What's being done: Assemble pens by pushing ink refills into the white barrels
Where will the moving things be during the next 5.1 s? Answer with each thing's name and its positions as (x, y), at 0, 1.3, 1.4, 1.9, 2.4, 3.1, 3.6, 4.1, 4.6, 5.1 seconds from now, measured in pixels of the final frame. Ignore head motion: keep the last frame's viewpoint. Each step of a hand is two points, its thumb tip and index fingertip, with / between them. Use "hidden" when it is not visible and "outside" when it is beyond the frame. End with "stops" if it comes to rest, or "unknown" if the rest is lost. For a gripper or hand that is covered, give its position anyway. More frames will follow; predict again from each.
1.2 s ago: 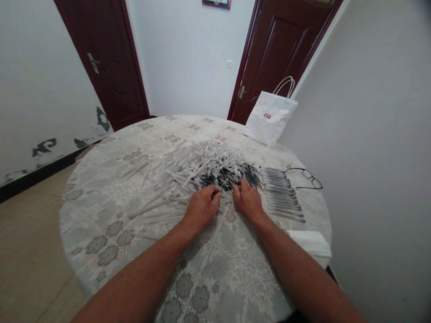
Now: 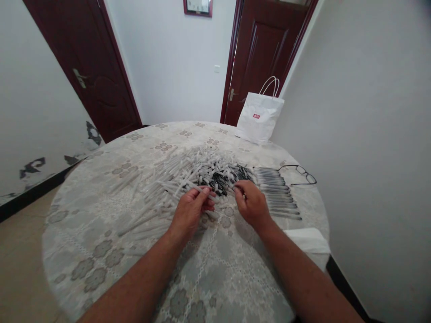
white pen barrel: (204, 190) (205, 191) (204, 191) (204, 191) (205, 193) (224, 207) (219, 203) (197, 187) (199, 187) (209, 192)
black ink refill: hidden hidden hidden hidden hidden (226, 226) (230, 211) (251, 180) (249, 181) (229, 194)
left hand: (210, 188)/(212, 190) (215, 192)/(217, 195) (215, 191)/(216, 195) (216, 193)/(217, 197) (216, 193)/(219, 197) (231, 218)/(226, 226) (228, 210)/(226, 220) (199, 184)/(205, 183) (201, 184)/(207, 183) (210, 189)/(215, 188)
right hand: (238, 191)/(234, 187) (237, 190)/(234, 187) (241, 189)/(237, 186) (242, 190)/(239, 186) (233, 197)/(231, 182) (233, 197)/(229, 194) (234, 197)/(233, 199) (254, 180)/(254, 180) (252, 180)/(251, 180) (232, 198)/(229, 197)

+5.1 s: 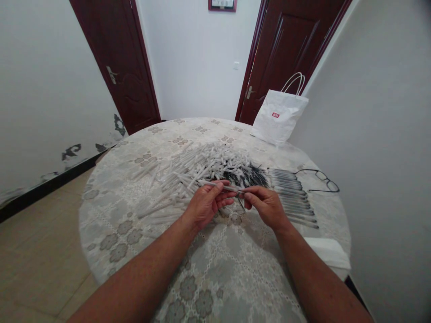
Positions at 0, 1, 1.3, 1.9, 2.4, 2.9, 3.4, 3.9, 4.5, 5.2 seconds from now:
white pen barrel: (223, 187) (194, 172) (191, 171) (189, 171) (192, 173) (194, 174) (196, 176) (198, 176) (201, 178) (201, 177)
left hand: (224, 184)/(229, 184) (186, 167)/(192, 168) (182, 167)/(188, 167) (185, 167)/(191, 168) (186, 168)/(191, 168) (188, 168)/(193, 169) (191, 169)/(197, 169) (196, 170)/(199, 171) stops
right hand: (246, 195)/(242, 194) (230, 198)/(227, 192) (232, 192)/(230, 189) (217, 181)/(216, 179) (213, 184)/(215, 180) (226, 199)/(221, 193) (238, 192)/(230, 186) (230, 200)/(221, 194) (226, 201)/(222, 199) (227, 198)/(223, 197)

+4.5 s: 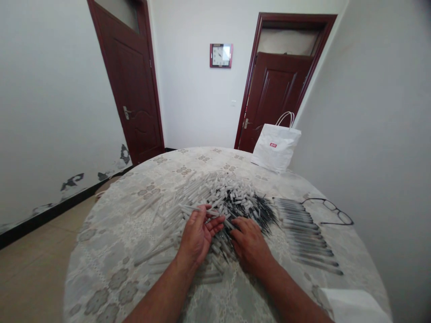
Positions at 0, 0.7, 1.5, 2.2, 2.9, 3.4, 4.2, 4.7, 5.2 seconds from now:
white pen barrel: (208, 214) (208, 213) (212, 214) (214, 214) (210, 215) (210, 214) (227, 219) stops
left hand: (207, 207)/(209, 208) (205, 207)/(208, 208) (208, 209)/(211, 210) (210, 208)/(214, 210) (209, 207)/(213, 209) (212, 208)/(215, 210) (225, 216)/(227, 217) (225, 216)/(227, 216) (228, 218)/(229, 219)
right hand: (234, 240)/(230, 237) (234, 236)/(231, 234) (234, 236)/(230, 233) (242, 238)/(236, 233) (232, 231)/(226, 228) (252, 225)/(249, 221) (242, 229)/(241, 223) stops

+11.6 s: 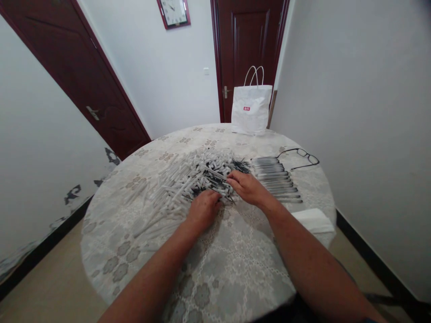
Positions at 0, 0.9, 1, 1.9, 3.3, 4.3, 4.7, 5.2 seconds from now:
white pen barrel: (220, 177) (212, 180) (210, 182) (207, 190) stops
left hand: (220, 204)/(223, 200) (193, 184)/(195, 183) (192, 185)/(192, 181) (185, 184)/(186, 178) (186, 183)/(185, 185) (190, 183)/(190, 184) (187, 182)/(187, 184) (187, 182)/(187, 183)
right hand: (228, 181)/(227, 183) (226, 184)/(225, 187) (223, 186)/(223, 189) (220, 192)/(220, 193) (219, 193)/(219, 193) (217, 192)/(224, 198) (216, 195)/(217, 197) (216, 193)/(219, 198)

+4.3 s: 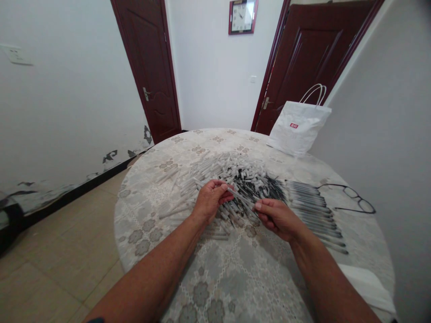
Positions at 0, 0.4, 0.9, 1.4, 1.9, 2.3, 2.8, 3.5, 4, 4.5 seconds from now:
white pen barrel: (242, 197) (241, 196) (241, 198) (240, 199) (254, 197) (309, 202) (308, 204) (306, 206) hidden hidden
left hand: (228, 185)/(226, 185) (224, 182)/(222, 184) (226, 182)/(224, 183) (231, 188)/(230, 189) (238, 193)/(237, 191) (238, 193)/(237, 195) (240, 194)/(238, 197) (237, 191)/(236, 193) (227, 183)/(225, 186) (222, 181)/(222, 183)
right hand: (254, 204)/(258, 212) (252, 206)/(251, 208) (253, 204)/(252, 211) (250, 208)/(249, 210) (265, 206)/(265, 205) (321, 210)/(319, 208) (322, 214)/(317, 211) (321, 212)/(318, 209) (275, 213)/(272, 210) (235, 219)/(241, 220)

